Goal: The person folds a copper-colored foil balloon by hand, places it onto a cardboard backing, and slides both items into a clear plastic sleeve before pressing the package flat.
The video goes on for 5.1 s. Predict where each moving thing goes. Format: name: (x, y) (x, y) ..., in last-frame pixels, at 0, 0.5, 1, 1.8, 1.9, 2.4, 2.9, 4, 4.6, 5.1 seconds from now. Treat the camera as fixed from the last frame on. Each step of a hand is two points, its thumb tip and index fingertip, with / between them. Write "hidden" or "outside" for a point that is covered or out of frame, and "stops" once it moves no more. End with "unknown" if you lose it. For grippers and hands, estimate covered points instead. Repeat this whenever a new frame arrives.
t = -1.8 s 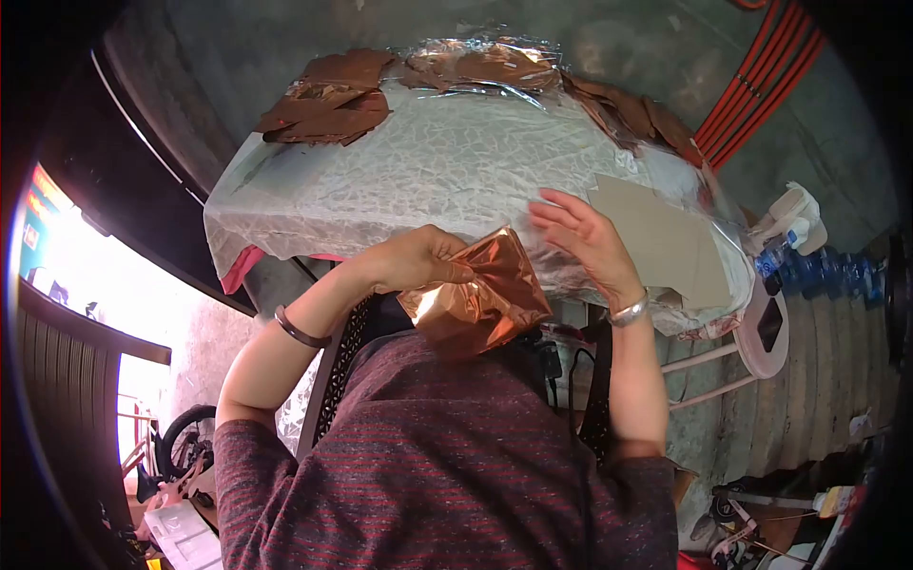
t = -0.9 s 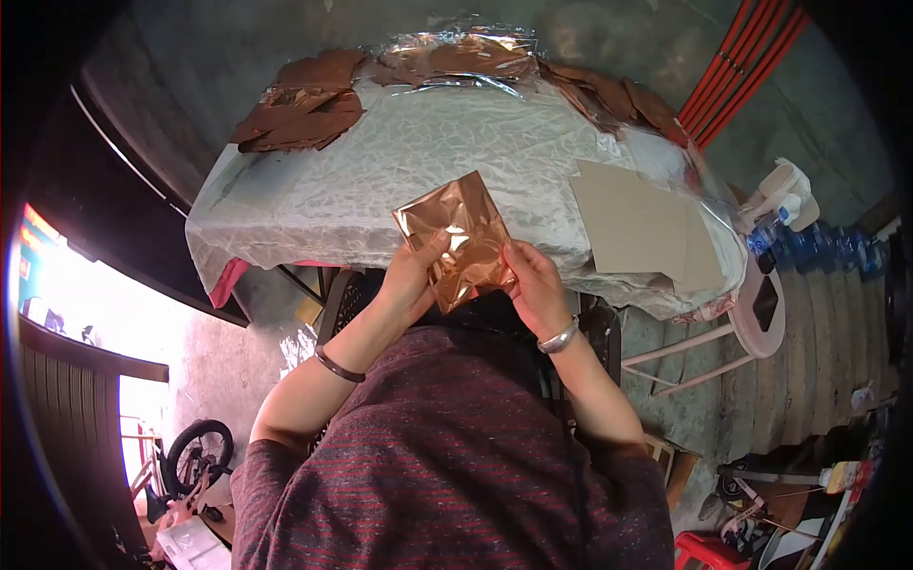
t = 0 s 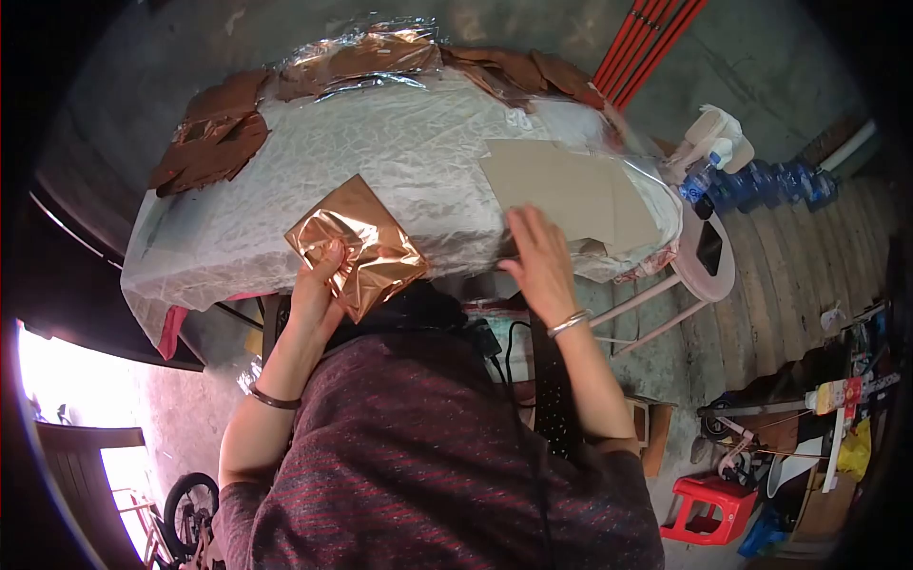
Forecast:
folded copper foil balloon: (357, 247) (293, 242) (317, 236) (337, 252) (337, 253) (344, 254) (329, 260) (330, 266) (334, 269) (341, 270)
cardboard backing sheet: (552, 194) (416, 196) (542, 187) (547, 184) (547, 184) (551, 183) (551, 185) (519, 195) (514, 196) (509, 196)
left hand: (337, 243)/(345, 235) (270, 241)/(276, 232) (295, 232)/(305, 227) (314, 246)/(323, 243) (314, 247)/(323, 244) (323, 248)/(332, 244) (307, 253)/(317, 251) (307, 263)/(316, 256) (312, 266)/(321, 260) (320, 264)/(329, 259)
right hand: (513, 240)/(514, 212) (399, 235)/(391, 226) (523, 242)/(526, 221) (523, 229)/(533, 199) (527, 223)/(536, 199) (509, 201)/(521, 201) (519, 185)/(528, 191) (493, 179)/(501, 178) (544, 193)/(556, 189) (550, 233)/(539, 197)

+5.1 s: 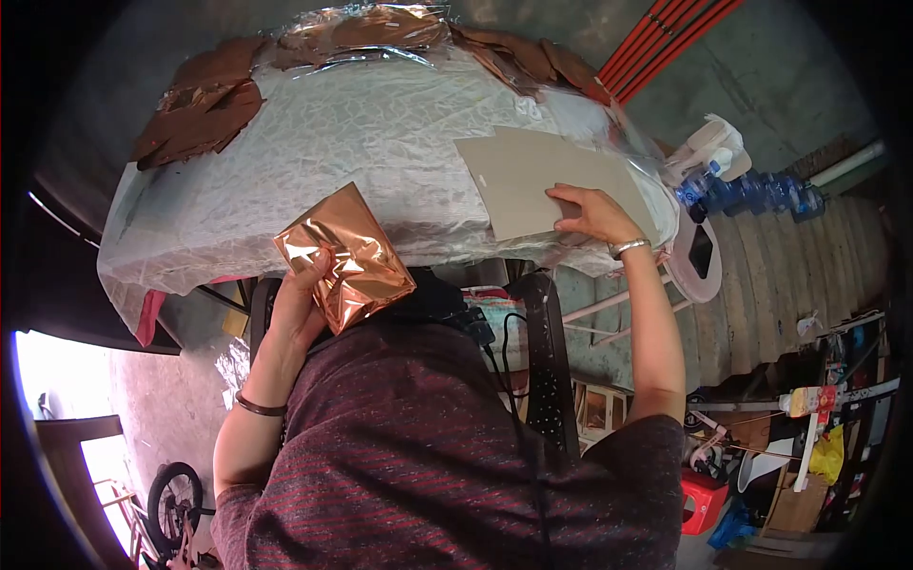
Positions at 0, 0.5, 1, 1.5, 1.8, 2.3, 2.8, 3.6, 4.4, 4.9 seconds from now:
folded copper foil balloon: (345, 256) (344, 256) (283, 178) (356, 142) (357, 143) (355, 143) (311, 136) (377, 149) stops
cardboard backing sheet: (519, 187) (531, 168) (373, 162) stops
small white ribbon coil: hidden hidden hidden hidden (537, 118) (478, 105) (384, 143) hidden hidden hidden
left hand: (322, 250)/(332, 244) (320, 251)/(329, 245) (258, 172)/(270, 169) (345, 125)/(349, 132) (347, 126)/(355, 133) (344, 127)/(354, 136) (297, 122)/(309, 128) (368, 137)/(376, 144) (373, 135)/(376, 141) (368, 141)/(371, 145)
right hand: (559, 228)/(550, 191) (563, 211)/(559, 203) (420, 198)/(412, 179) (506, 175)/(501, 159) (540, 121)/(547, 121) (498, 113)/(497, 114) (413, 134)/(410, 124) (405, 113)/(403, 105) (386, 137)/(391, 116) (371, 156)/(384, 120)

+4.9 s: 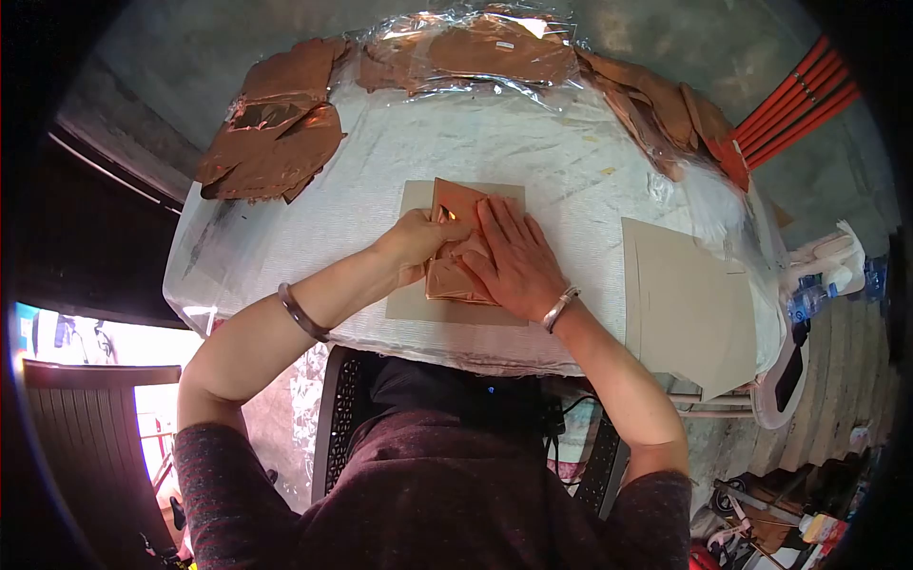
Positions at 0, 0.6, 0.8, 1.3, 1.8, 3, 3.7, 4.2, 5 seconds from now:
left hand: (467, 232)/(470, 235) (455, 274)/(453, 206) (449, 283)/(444, 204) (437, 280)/(434, 207) (439, 290)/(449, 216) (422, 294)/(420, 258) (450, 291)/(445, 198) (454, 297)/(450, 208) (452, 297)/(448, 208)

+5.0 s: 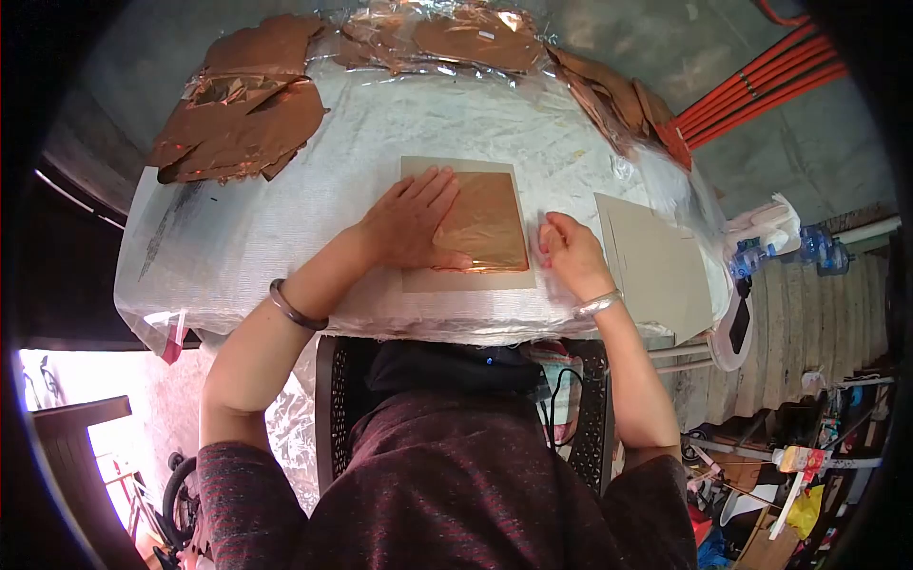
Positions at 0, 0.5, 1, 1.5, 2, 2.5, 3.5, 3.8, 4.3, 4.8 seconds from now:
folded copper foil balloon: (479, 221) (482, 218) (489, 205) (483, 222) (513, 205) (543, 228) (554, 244) (561, 253) (575, 330) (551, 331)
cardboard backing sheet: (466, 224) (470, 220) (474, 204) (469, 223) (497, 206) (531, 227) (541, 243) (546, 253) (563, 340) (539, 340)
clear plastic sleeve: hidden hidden hidden hidden (154, 245) (274, 245) (322, 261) (354, 268) (384, 260) (405, 270)
right hand: (546, 223)/(548, 216) (527, 201)/(523, 212) (526, 209)/(524, 212) (532, 221)/(521, 220) (542, 216)/(536, 217) (572, 236)/(568, 234) (581, 261)/(575, 246) (588, 267)/(581, 254) (612, 328)/(605, 327) (584, 333)/(576, 328)

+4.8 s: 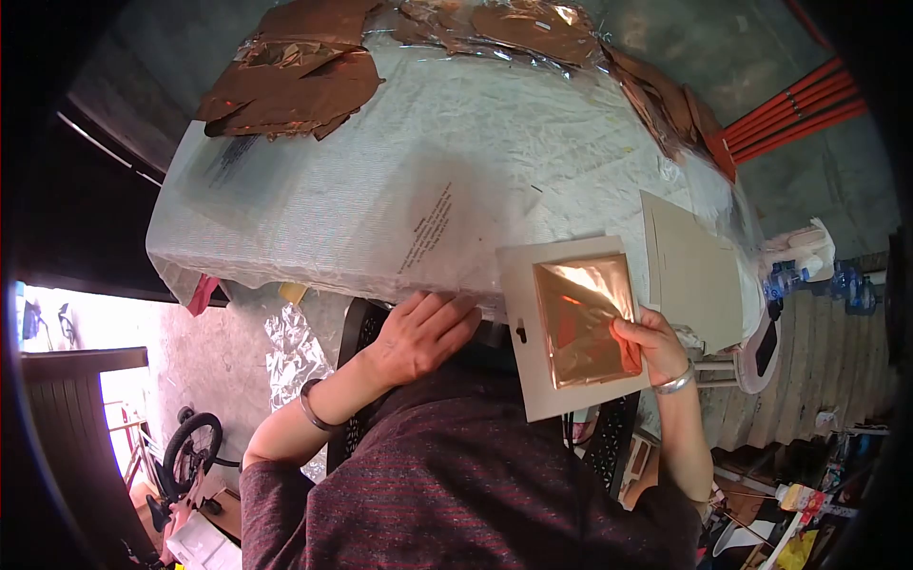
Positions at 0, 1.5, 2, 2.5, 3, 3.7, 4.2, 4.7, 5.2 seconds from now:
folded copper foil balloon: (586, 319) (586, 311) (589, 310) (571, 296) (575, 279) (566, 259) (561, 250) stops
cardboard backing sheet: (573, 326) (574, 308) (577, 305) (560, 289) (563, 275) (555, 261) (550, 254) stops
clear plastic sleeve: (451, 232) (461, 266) (454, 278) (456, 272) (454, 271) (443, 265) (443, 261) (449, 256) (456, 269)
left hand: (453, 338)/(476, 314) (461, 332)/(489, 326) (467, 341)/(487, 332) (461, 331)/(486, 330) (484, 180)/(501, 145) (490, 201)/(515, 203) (493, 203)/(500, 201) (493, 196)/(499, 198) (511, 281)/(529, 267)
right hand: (619, 325)/(611, 319) (610, 328)/(605, 323) (613, 328)/(607, 320) (597, 312)/(591, 315) (603, 293)/(601, 296) (597, 259)/(599, 268) (591, 252)/(583, 246) (590, 248)/(586, 249) (589, 245)/(586, 249)

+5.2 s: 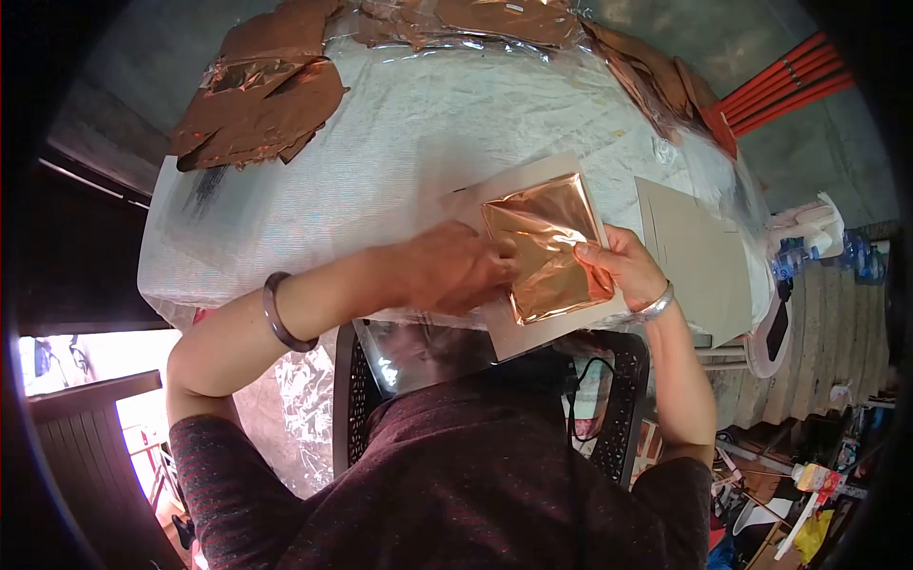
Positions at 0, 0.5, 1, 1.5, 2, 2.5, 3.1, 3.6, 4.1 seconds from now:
folded copper foil balloon: (548, 248) (540, 235) (525, 239) (520, 247) (470, 256) (469, 257) (447, 258) (453, 255) (460, 248)
cardboard backing sheet: (536, 255) (526, 242) (511, 246) (507, 255) (462, 263) (458, 264) (435, 261) (439, 256) (447, 247)
clear plastic sleeve: (425, 299) (421, 281) (416, 278) (418, 273) (420, 268) (430, 266) (428, 261) (434, 257) (444, 247)
left hand: (494, 297)/(513, 279) (495, 278)/(504, 233) (492, 277)/(465, 182) unknown
right hand: (578, 247)/(576, 252) (566, 229)/(566, 237) (545, 235)/(550, 244) (552, 236)/(552, 241) (507, 245)/(507, 247) (508, 253)/(504, 252) (486, 252)/(483, 251) (484, 199)/(492, 219) (503, 198)/(501, 217)

